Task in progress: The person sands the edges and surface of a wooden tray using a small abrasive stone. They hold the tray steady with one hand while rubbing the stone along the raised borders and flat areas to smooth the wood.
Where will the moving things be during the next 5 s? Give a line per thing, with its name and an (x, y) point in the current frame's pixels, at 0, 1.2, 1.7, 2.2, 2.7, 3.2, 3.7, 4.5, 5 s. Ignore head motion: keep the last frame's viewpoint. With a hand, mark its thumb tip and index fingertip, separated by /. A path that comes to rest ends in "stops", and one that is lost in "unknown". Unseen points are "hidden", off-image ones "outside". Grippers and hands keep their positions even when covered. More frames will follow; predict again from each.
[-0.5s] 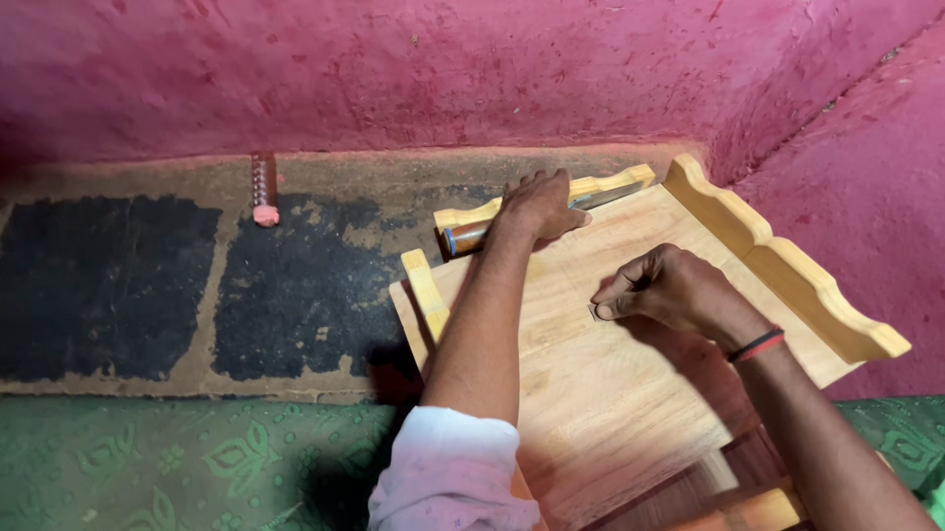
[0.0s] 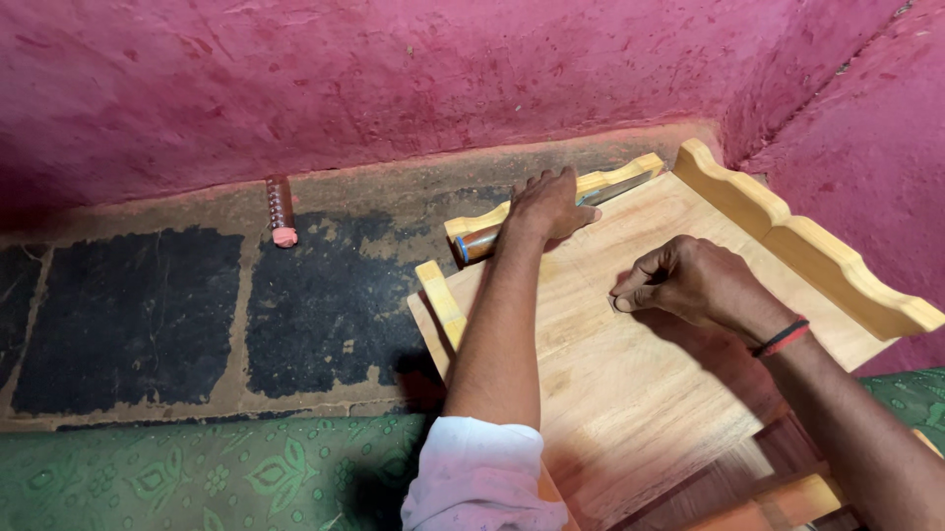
small flat abrasive stone: (614, 302) (604, 298) (614, 286) (757, 158) (759, 166) (756, 168) (758, 166) (764, 165) (755, 212)
left hand: (596, 219)/(567, 172) (594, 216)/(566, 175) (592, 216)/(564, 176) (639, 234)/(616, 162) (623, 287)/(596, 201) (632, 290)/(605, 211) (664, 303)/(636, 217) (731, 358)/(726, 259) (754, 209)/(749, 225)
right hand: (631, 304)/(632, 299) (613, 299)/(615, 297) (623, 292)/(625, 293) (781, 159)/(774, 151) (781, 167)/(774, 161) (780, 170)/(772, 164) (777, 166)/(771, 161) (784, 162)/(776, 155) (788, 248)/(769, 202)

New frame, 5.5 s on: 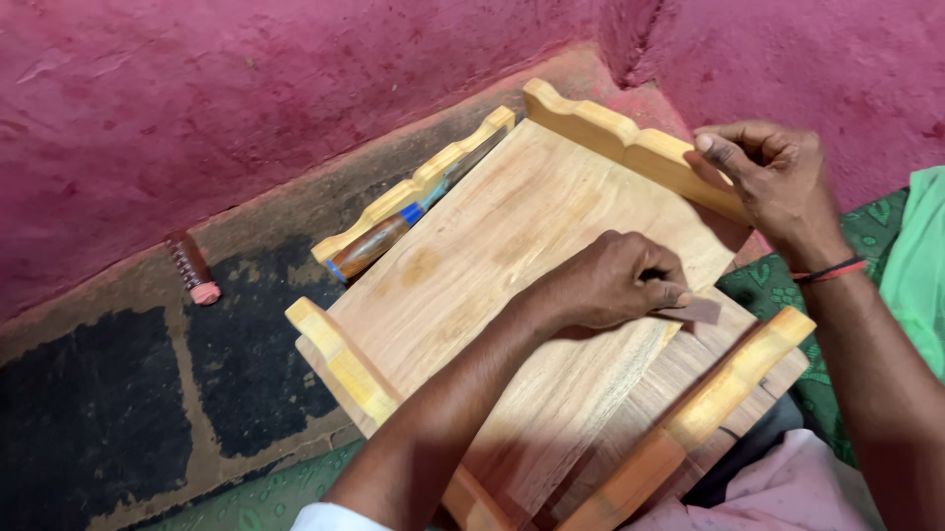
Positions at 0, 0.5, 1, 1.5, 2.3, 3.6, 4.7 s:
wooden tray with scalloped borders: (539, 302) (535, 302) (534, 297) (525, 296) (514, 284) (504, 287) (503, 276)
left hand: (676, 301)/(670, 303) (679, 330)/(640, 300) (670, 331)/(630, 305) (666, 291)/(637, 270) (620, 228)/(586, 218) (654, 214)/(617, 208) (636, 257)/(604, 242)
right hand: (698, 144)/(696, 137) (699, 141)/(699, 142) (705, 134)/(705, 141) (672, 114)/(671, 129) (614, 105)/(627, 103) (603, 113)/(615, 127) (639, 69)/(621, 104)

